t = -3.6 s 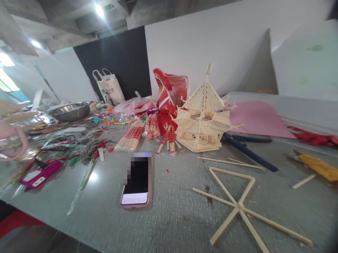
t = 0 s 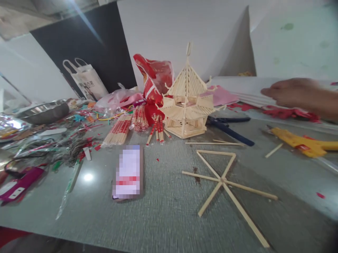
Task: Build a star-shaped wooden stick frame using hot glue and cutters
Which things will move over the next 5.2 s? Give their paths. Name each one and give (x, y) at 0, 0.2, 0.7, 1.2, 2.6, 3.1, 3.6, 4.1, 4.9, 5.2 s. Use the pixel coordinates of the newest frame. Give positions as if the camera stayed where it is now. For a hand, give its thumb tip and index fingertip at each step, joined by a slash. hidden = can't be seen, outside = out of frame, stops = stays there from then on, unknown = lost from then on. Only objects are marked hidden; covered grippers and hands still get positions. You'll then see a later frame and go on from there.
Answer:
star-shaped wooden stick frame: (222, 181) (222, 181) (222, 181) (222, 181) (222, 189) (219, 189) (218, 188) (222, 189) stops

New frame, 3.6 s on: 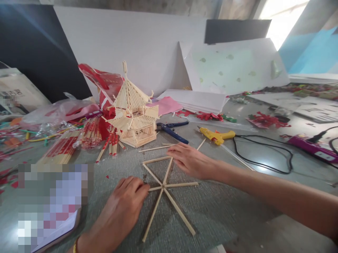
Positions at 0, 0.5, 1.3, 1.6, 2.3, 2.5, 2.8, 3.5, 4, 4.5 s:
left hand: (139, 193)/(149, 193) (143, 191)/(148, 193) (142, 190)/(146, 192) (144, 175)/(148, 177) (144, 200)/(146, 206) (150, 226)/(141, 234) (149, 222)/(144, 235) (152, 216)/(149, 230) (151, 202)/(150, 206) (159, 187)/(165, 190)
right hand: (176, 160)/(167, 158) (188, 181)/(185, 184) (185, 176)/(179, 174) (176, 164)/(171, 165) (184, 189)/(183, 193) (183, 215)/(190, 219) (181, 212)/(187, 215) (177, 204)/(181, 201) (180, 190)/(183, 192) (174, 185)/(175, 189)

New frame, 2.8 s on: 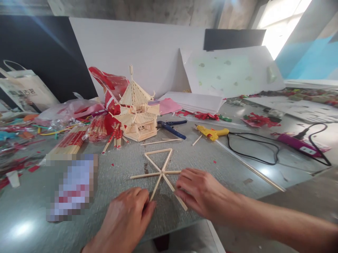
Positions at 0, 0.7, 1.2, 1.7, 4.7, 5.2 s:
yellow hot glue gun: (211, 133) (211, 133) (211, 133) (211, 133) (208, 133) (216, 121)
left hand: (149, 200)/(145, 210) (152, 195)/(149, 207) (152, 183)/(151, 188) (158, 172)/(163, 175) unknown
right hand: (177, 189)/(182, 193) (173, 184)/(177, 183) (176, 174)/(179, 176) (172, 171)/(172, 175) (216, 135)/(206, 132) (218, 125)/(215, 123)

